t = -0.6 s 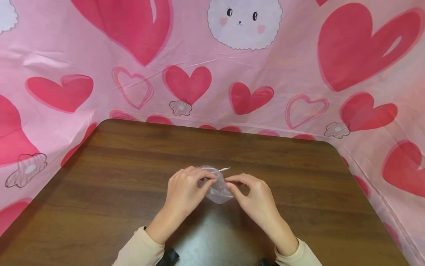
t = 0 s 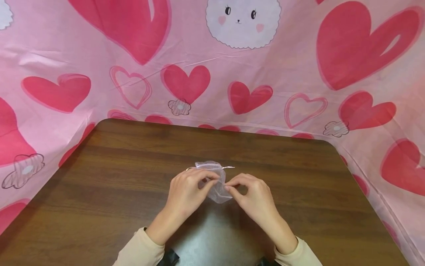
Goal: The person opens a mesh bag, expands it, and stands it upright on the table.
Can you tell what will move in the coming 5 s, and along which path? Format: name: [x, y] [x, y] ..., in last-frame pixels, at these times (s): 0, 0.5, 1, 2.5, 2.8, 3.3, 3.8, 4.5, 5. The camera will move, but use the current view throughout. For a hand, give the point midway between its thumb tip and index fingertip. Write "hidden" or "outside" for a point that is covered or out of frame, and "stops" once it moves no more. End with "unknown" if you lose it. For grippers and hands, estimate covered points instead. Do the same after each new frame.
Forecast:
translucent white mesh drawstring bag: [218, 185] [217, 176] [218, 184] [222, 185] [224, 186] [222, 192] [218, 192] stops

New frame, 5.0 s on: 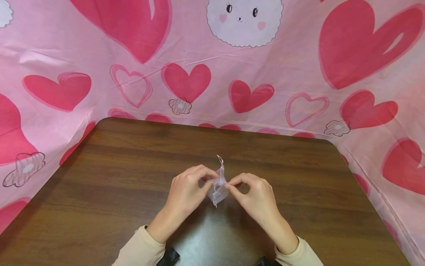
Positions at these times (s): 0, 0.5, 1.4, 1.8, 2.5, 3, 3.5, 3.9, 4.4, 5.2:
left hand: [215, 180] [216, 181] [223, 184] [218, 184] [214, 178] [212, 178] [211, 180] [212, 180] [222, 183] [214, 180]

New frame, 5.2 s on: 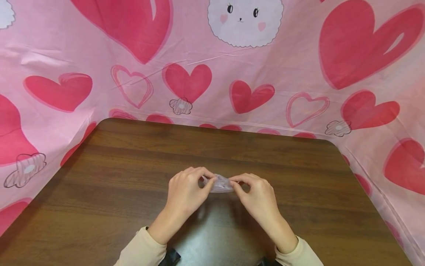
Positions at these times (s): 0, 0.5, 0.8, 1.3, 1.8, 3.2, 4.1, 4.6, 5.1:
translucent white mesh drawstring bag: [221, 184] [222, 187] [221, 188] [223, 193] [221, 192] [224, 187] [222, 189] [219, 187] [222, 183]
left hand: [214, 180] [216, 185] [215, 186] [224, 190] [218, 186] [218, 183] [217, 186] [213, 182] [213, 180]

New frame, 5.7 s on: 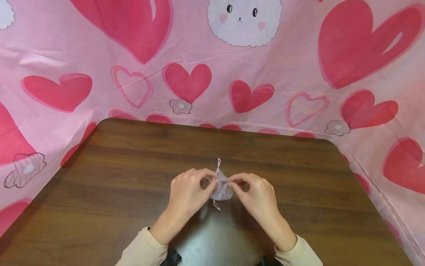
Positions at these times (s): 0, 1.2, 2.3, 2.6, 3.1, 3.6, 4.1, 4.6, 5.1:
translucent white mesh drawstring bag: [221, 187] [220, 185] [220, 183] [220, 185] [216, 186] [213, 183] [218, 181] [218, 177] [216, 172]
left hand: [217, 181] [212, 180] [217, 176] [219, 181] [212, 175] [209, 172] [209, 175] [208, 172] [204, 167]
right hand: [230, 184] [231, 185] [229, 180] [228, 181] [225, 184] [224, 189] [228, 183] [228, 181] [237, 174]

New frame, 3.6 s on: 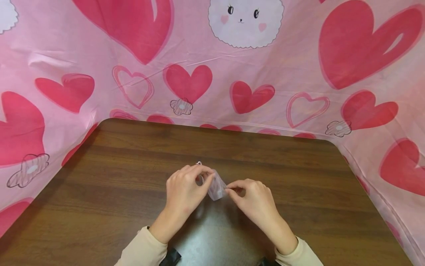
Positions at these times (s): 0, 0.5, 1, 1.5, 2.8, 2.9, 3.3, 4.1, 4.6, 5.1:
translucent white mesh drawstring bag: [216, 186] [220, 184] [221, 180] [219, 175] [233, 172] [233, 172] [233, 169] [224, 177] [220, 181] [219, 186]
left hand: [212, 175] [212, 178] [211, 175] [206, 170] [216, 176] [216, 177] [213, 176] [206, 166] [209, 176] [208, 182]
right hand: [227, 192] [231, 186] [231, 183] [240, 176] [250, 168] [251, 167] [253, 166] [241, 173] [234, 179] [233, 184]

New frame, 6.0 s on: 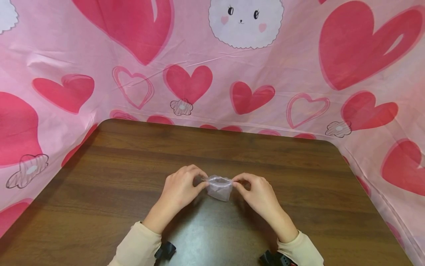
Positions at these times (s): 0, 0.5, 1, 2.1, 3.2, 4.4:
left hand: [208, 184] [209, 180] [211, 176] [216, 179] [221, 177] [215, 179]
right hand: [232, 185] [233, 184] [231, 178] [225, 177] [227, 175] [235, 184]

